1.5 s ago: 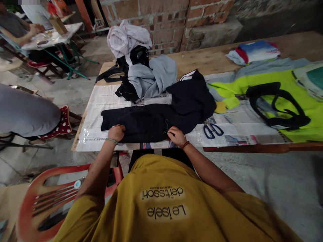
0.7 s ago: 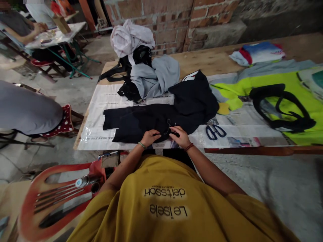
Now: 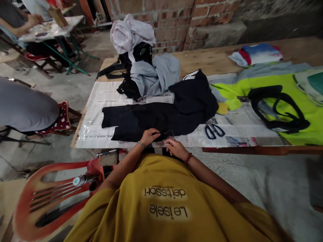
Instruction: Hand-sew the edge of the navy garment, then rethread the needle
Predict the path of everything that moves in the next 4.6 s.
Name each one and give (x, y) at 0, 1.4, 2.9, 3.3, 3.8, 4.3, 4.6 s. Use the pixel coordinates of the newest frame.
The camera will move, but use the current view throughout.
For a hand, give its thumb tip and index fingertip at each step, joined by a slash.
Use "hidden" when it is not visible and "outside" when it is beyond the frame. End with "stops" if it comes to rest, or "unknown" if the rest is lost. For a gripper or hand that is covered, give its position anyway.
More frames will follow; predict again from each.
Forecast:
sewing needle with thread: (165, 141) (161, 134) (160, 132) (160, 130) (162, 127) (160, 122) (158, 118)
right hand: (165, 144)/(164, 146) (161, 135)/(159, 136) (160, 132)/(160, 133) (161, 130)/(160, 130) (162, 125)/(164, 124) (160, 118)/(161, 119) (159, 118)/(157, 117)

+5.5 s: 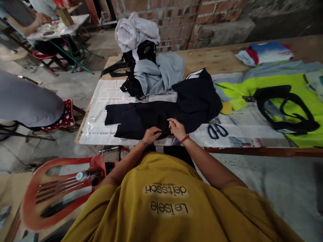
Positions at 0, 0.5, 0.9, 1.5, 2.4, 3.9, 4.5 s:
sewing needle with thread: (168, 120) (167, 123) (163, 133) (162, 134) (160, 130) (161, 135) (159, 135)
right hand: (169, 121)/(166, 120) (170, 125)/(166, 123) (166, 133)/(161, 133) (165, 135)/(161, 134) (159, 129)/(161, 129) (162, 137)/(160, 136) (160, 135)/(159, 135)

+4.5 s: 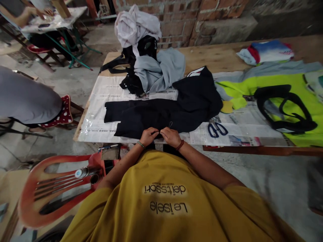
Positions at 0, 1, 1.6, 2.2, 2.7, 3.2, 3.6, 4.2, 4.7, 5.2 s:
sewing needle with thread: (160, 132) (160, 128) (168, 122) (155, 123) (172, 109) (177, 120) (184, 114) (168, 134) (164, 133) (164, 131)
right hand: (160, 133)/(159, 133) (160, 130)/(159, 127) (168, 117)/(170, 119) (157, 126)/(155, 126) (174, 109)/(170, 108) (178, 118)/(176, 118) (186, 111)/(184, 111) (169, 136)/(167, 137) (166, 133)/(164, 134) (165, 132)/(163, 132)

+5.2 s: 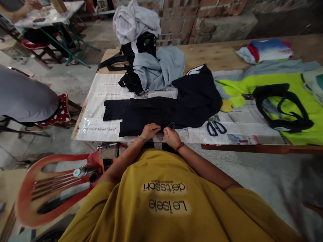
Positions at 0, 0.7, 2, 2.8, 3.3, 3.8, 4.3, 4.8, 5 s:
sewing needle with thread: (163, 130) (163, 131) (164, 124) (161, 126) (165, 120) (164, 108) (170, 106) (187, 92) (176, 101)
right hand: (164, 131)/(162, 131) (164, 132)/(163, 134) (165, 121)/(165, 122) (162, 125)/(162, 125) (168, 113)/(170, 115) (164, 103)/(165, 105) (170, 100)/(170, 101) (194, 80)/(195, 84) (187, 84)/(188, 86)

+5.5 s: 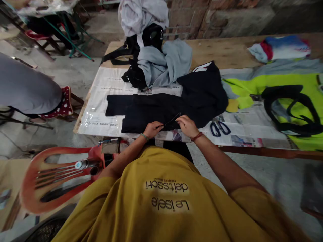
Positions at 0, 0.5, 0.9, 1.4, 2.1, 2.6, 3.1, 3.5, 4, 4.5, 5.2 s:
sewing needle with thread: (176, 120) (178, 123) (180, 125) (170, 121) (168, 128) (166, 129) (163, 122) (163, 124) (162, 127) (168, 127) (162, 128)
right hand: (179, 122)/(175, 122) (181, 126)/(176, 125) (181, 129)/(177, 126) (173, 124)/(167, 118) (170, 129)/(167, 129) (170, 129)/(165, 130) (166, 125)/(161, 122) (164, 123)/(164, 126) (162, 126)/(162, 130) (170, 126)/(169, 127) (163, 127)/(162, 129)

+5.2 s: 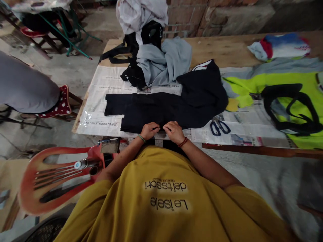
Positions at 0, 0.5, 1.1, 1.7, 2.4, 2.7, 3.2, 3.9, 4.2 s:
sewing needle with thread: (163, 128) (161, 122) (167, 114) (171, 103) (167, 120) stops
right hand: (163, 127)/(162, 129) (162, 120)/(160, 121) (167, 108)/(166, 111) (174, 100)/(169, 99) (168, 120)/(165, 119) (168, 120)/(166, 119) (173, 116)/(171, 115) stops

